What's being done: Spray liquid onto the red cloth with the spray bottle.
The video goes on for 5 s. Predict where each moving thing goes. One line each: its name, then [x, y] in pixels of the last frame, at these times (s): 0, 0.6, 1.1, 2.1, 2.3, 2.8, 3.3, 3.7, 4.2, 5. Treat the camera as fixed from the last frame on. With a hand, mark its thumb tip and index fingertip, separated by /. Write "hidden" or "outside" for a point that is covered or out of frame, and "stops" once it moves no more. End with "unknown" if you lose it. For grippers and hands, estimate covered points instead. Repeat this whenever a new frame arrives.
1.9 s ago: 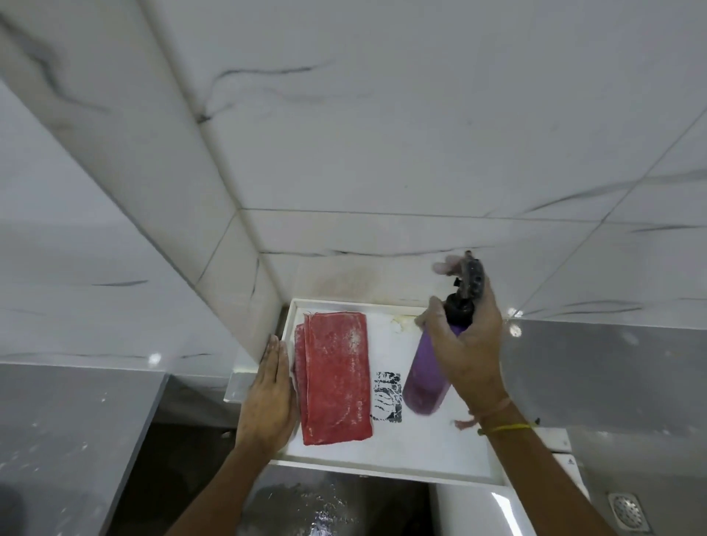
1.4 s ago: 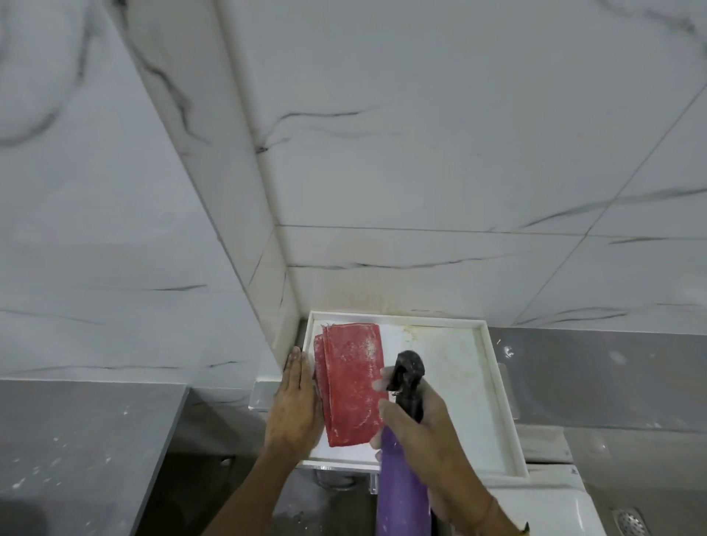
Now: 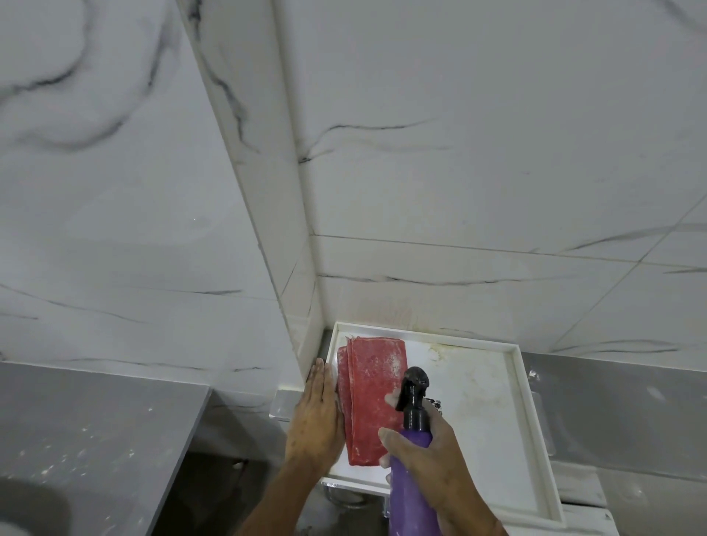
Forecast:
purple spray bottle: [413, 470] [415, 479] [417, 483] [415, 483] [416, 485] [415, 481] [417, 479] [420, 478] [461, 422] [485, 343]
right hand: [377, 434]/[387, 407] [379, 428]/[386, 415] [381, 424]/[388, 415] [380, 419]/[386, 415] [382, 418]/[386, 417] [379, 414]/[386, 412] [388, 411]/[394, 409] [391, 415]/[395, 417] [456, 359]/[467, 361] [474, 311]/[510, 292]

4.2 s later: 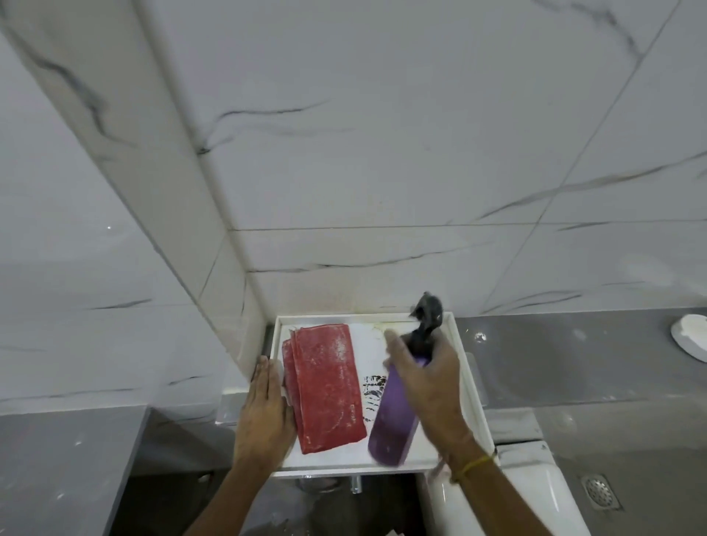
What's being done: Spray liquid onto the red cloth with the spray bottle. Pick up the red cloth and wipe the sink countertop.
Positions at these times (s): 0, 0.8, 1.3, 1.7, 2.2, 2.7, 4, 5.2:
purple spray bottle: [403, 392] [423, 314] [433, 316] [433, 316] [433, 316] hidden hidden hidden
folded red cloth: [325, 387] [325, 387] [325, 387] [329, 385] [293, 403] [1, 458] outside [64, 504]
left hand: [295, 390]/[269, 357] [308, 397]/[266, 360] [309, 399]/[266, 361] [279, 404]/[263, 358] outside/[184, 490] outside outside outside
right hand: [385, 335]/[395, 335] [405, 286]/[435, 264] [385, 364]/[392, 357] [322, 349]/[346, 352] [300, 374]/[299, 350] outside outside outside

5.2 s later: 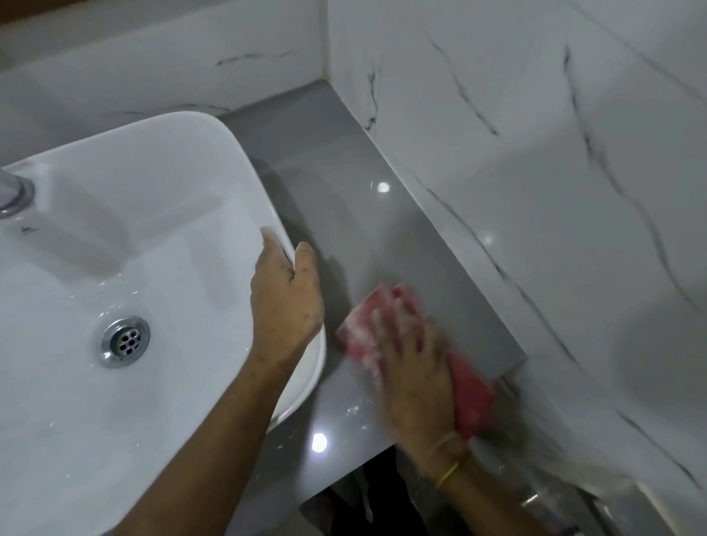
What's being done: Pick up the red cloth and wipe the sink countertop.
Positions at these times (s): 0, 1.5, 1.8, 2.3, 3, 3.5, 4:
folded red cloth: [414, 359] [326, 465] [277, 492] outside outside outside outside
left hand: [298, 241]/[261, 221] [396, 454]/[355, 395] [326, 479]/[310, 430] outside outside outside outside
right hand: [365, 360]/[384, 305] [249, 377]/[252, 325] [253, 383]/[264, 339] outside outside outside outside

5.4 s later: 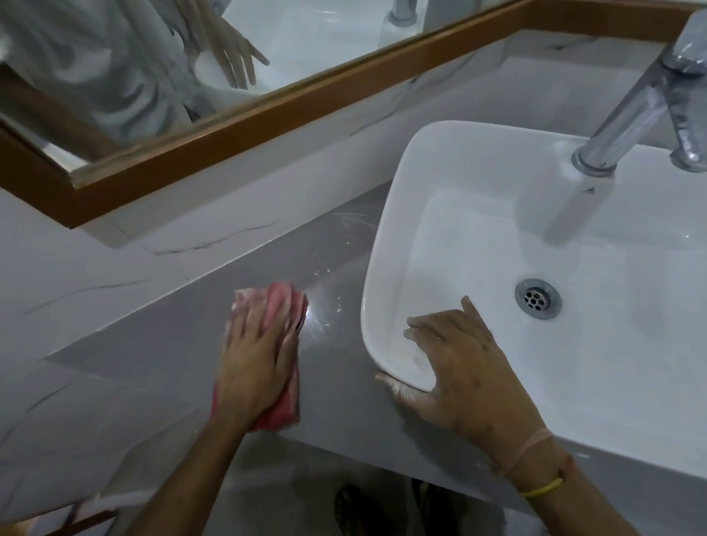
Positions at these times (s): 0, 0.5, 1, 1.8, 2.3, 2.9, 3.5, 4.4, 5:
folded red cloth: [265, 354] [288, 328] [300, 301] [322, 321] [310, 370] [322, 392] [282, 404] [274, 299] [305, 349]
left hand: [288, 332]/[282, 295] [307, 312]/[308, 279] [320, 287]/[326, 257] [361, 315]/[370, 285] [335, 354]/[345, 319] [355, 377]/[362, 339] [294, 390]/[299, 348] [293, 276]/[287, 245] [300, 325]/[289, 331]
right hand: [387, 383]/[416, 345] [385, 381]/[410, 347] [383, 375]/[415, 346] [386, 380]/[411, 355] [386, 377]/[414, 354] [387, 377]/[419, 350] [386, 378]/[420, 349] [372, 481]/[382, 432] [295, 387]/[332, 385]

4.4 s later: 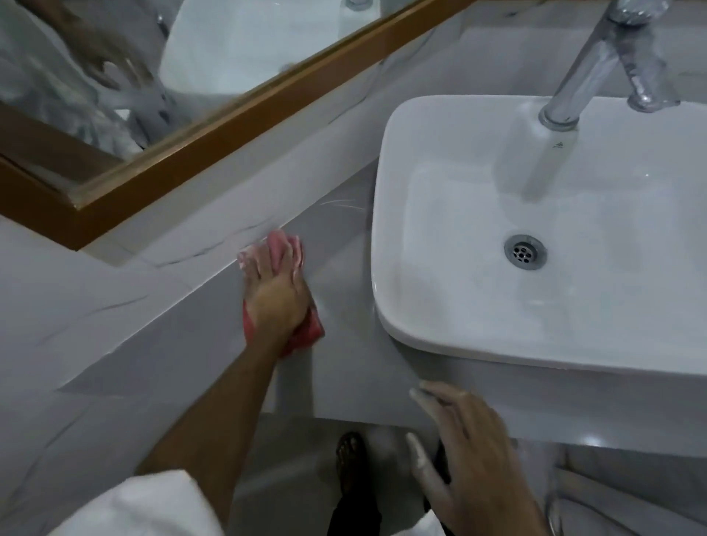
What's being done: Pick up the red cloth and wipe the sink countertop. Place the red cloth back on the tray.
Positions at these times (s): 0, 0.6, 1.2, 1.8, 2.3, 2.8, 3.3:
folded red cloth: [281, 294] [319, 335] [336, 367] [444, 469] outside hidden outside
left hand: [295, 269]/[284, 240] [311, 314]/[300, 322] [334, 346]/[337, 333] [478, 449]/[465, 400] outside unknown
right hand: [411, 435]/[411, 392] [318, 371]/[352, 364] [339, 403]/[346, 389] [436, 518]/[443, 449] outside outside outside

